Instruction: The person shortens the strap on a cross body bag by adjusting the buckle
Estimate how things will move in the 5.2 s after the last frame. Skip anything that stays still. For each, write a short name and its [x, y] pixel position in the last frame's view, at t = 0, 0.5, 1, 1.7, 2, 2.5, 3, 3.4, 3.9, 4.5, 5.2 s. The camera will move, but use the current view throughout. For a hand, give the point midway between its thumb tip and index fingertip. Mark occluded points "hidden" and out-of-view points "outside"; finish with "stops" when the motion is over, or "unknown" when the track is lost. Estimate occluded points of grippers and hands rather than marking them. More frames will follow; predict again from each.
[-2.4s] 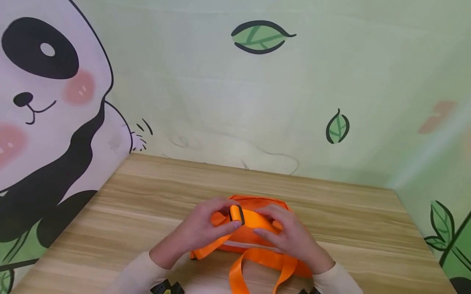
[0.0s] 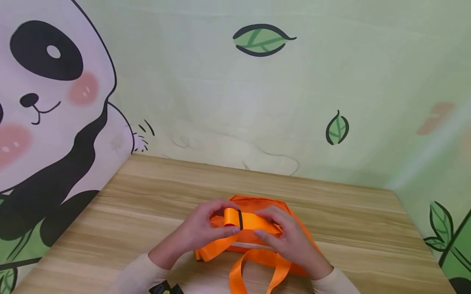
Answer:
left hand: [237, 214] [238, 216] [236, 215] [236, 216] [238, 219] [241, 221] [246, 222] [240, 230] [235, 234] [227, 230] [215, 228]
right hand: [250, 216] [244, 218] [247, 217] [248, 218] [246, 219] [242, 223] [243, 226] [242, 227] [246, 224] [250, 226] [256, 226]

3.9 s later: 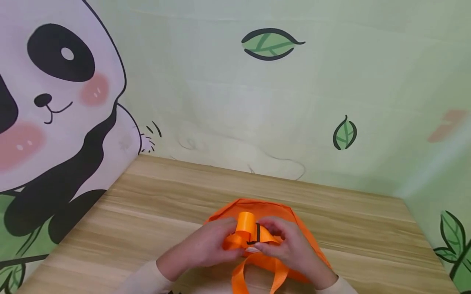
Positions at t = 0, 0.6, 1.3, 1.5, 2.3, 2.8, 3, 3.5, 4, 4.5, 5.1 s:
left hand: [240, 237] [231, 233] [219, 230] [215, 230] [205, 229] [202, 230] [208, 234] [235, 231] [249, 228] [248, 227] [247, 224]
right hand: [251, 228] [255, 230] [261, 230] [262, 230] [269, 229] [270, 226] [266, 225] [259, 223] stops

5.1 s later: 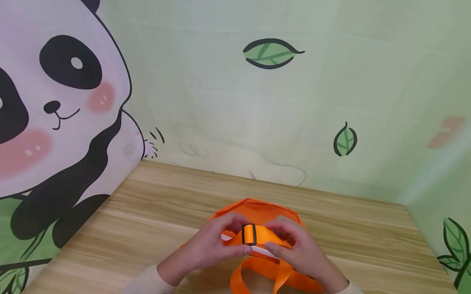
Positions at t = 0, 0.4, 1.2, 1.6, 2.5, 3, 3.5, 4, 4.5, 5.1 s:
right hand: [259, 229] [254, 230] [249, 230] [247, 230] [252, 231] [246, 234] [249, 234] [252, 237] [249, 237] [253, 234]

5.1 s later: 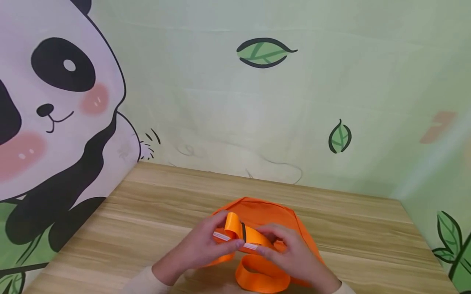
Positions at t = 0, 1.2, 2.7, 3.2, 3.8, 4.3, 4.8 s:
left hand: [240, 228] [245, 235] [230, 240] [215, 237] [201, 236] [198, 238] [229, 238]
right hand: [250, 233] [243, 233] [253, 235] [260, 234] [265, 233] [264, 233] [258, 232]

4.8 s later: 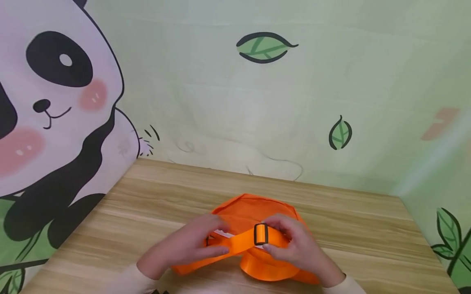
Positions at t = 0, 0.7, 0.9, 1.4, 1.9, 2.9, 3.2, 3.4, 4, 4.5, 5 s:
left hand: [228, 235] [246, 231] [240, 228] [242, 225] [243, 226] [246, 226] [246, 226] [246, 227] [240, 221] [244, 224] [245, 224]
right hand: [258, 229] [257, 229] [260, 229] [260, 229] [257, 229] [254, 228] [251, 229] [249, 229] [254, 226] [252, 225] [248, 227]

